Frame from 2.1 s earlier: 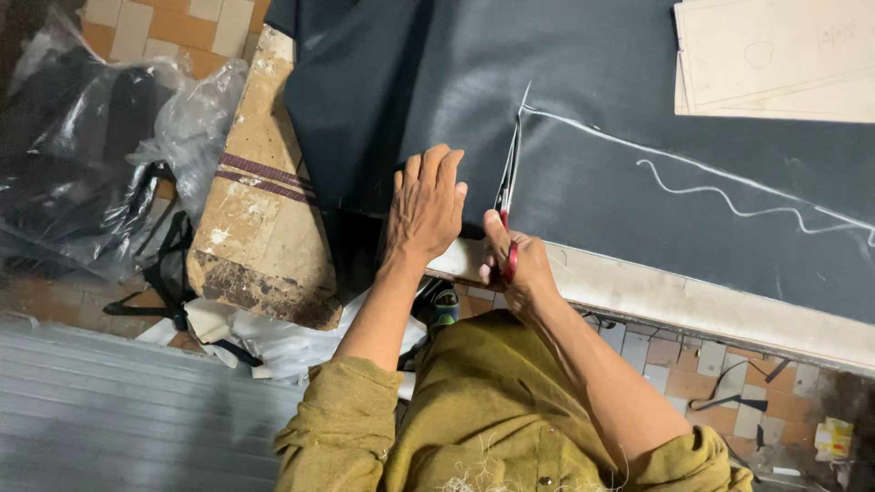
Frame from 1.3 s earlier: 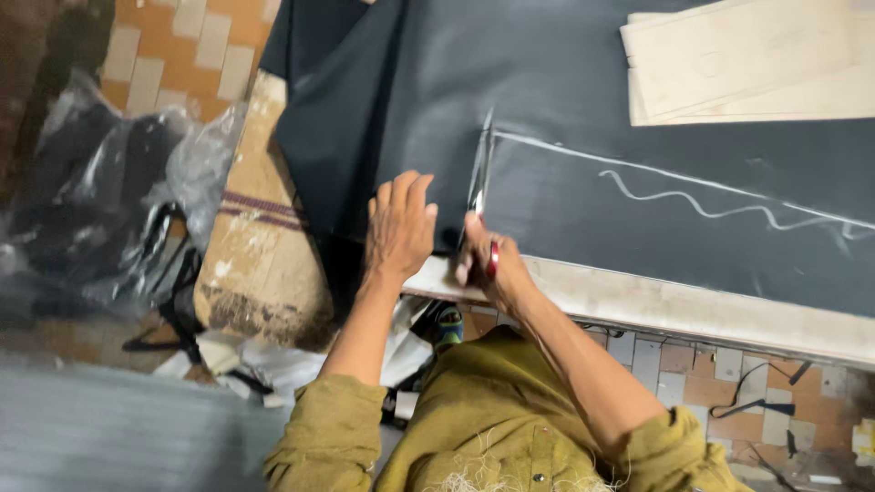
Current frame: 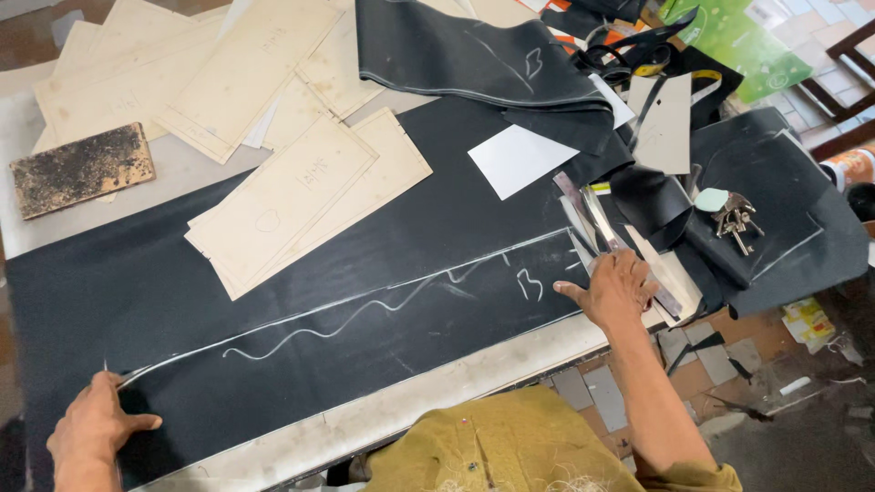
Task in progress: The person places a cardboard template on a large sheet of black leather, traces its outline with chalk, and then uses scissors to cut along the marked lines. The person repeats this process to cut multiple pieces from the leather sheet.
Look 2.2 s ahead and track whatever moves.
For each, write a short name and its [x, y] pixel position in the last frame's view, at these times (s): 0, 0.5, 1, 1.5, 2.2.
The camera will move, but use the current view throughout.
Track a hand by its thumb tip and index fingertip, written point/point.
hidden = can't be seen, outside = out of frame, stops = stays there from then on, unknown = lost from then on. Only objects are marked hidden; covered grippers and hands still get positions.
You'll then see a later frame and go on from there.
black leather strip with diagonal chalk mark: [472, 57] [472, 57] [472, 57] [472, 57] [379, 38]
left hand: [160, 421]/[115, 387] [165, 417]/[115, 409] [187, 424]/[125, 417] [305, 416]/[285, 414] [295, 367]/[212, 345]
right hand: [558, 289]/[596, 271] [562, 284]/[599, 254] [575, 278]/[616, 246] [574, 131]/[571, 124] [442, 96]/[453, 69]

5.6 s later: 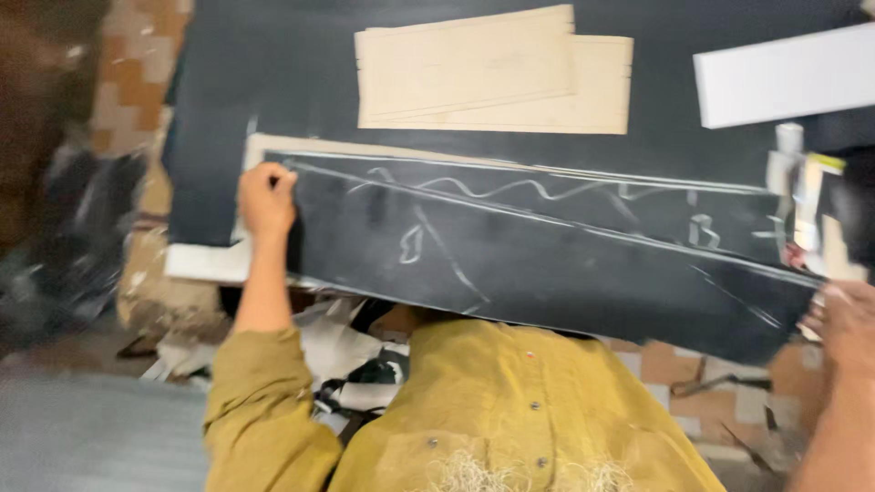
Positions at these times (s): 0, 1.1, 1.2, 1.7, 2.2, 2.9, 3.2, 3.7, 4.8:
black leather strip with wavy chalk line: [526, 195] [526, 195] [526, 195] hidden hidden [636, 237] [598, 244] [535, 223] [579, 243]
black leather strip with diagonal chalk mark: [533, 267] [483, 289] [483, 276] [500, 227] [511, 233] hidden hidden hidden hidden
left hand: [288, 177]/[279, 180] [257, 247]/[248, 257] [242, 242]/[235, 250] [297, 185]/[253, 180] [304, 181]/[272, 188] [616, 184]/[599, 163] [522, 219]/[486, 203] [512, 191]/[489, 182] [622, 242]/[612, 229]

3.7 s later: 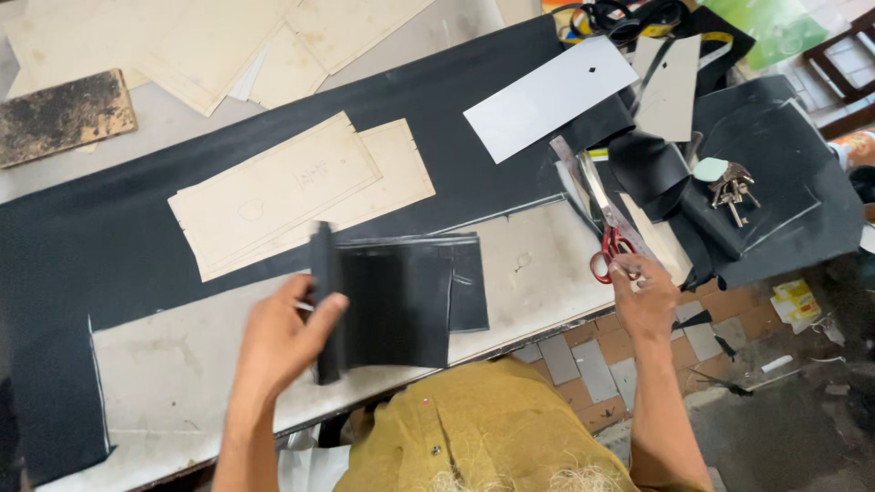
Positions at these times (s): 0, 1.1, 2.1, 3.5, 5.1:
black leather strip with wavy chalk line: [390, 303] [431, 307] [469, 237] [412, 270] [407, 285]
left hand: [332, 301]/[317, 296] [431, 313]/[425, 301] [393, 270]/[386, 250] [425, 285]/[410, 266] [302, 306]/[301, 294]
right hand: [616, 266]/[620, 257] [482, 309]/[468, 264] [485, 249]/[491, 237] [434, 285]/[439, 246] [554, 220]/[554, 228]

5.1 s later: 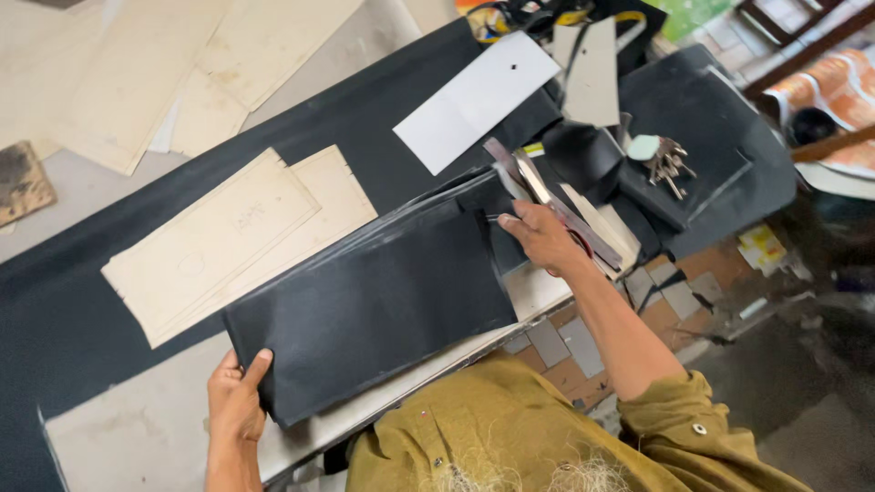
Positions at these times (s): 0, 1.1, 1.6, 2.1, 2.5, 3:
black leather strip with wavy chalk line: [376, 307] hidden hidden hidden [413, 303] [413, 303]
right hand: [508, 223]/[511, 230] outside outside outside outside [510, 474]/[507, 427]

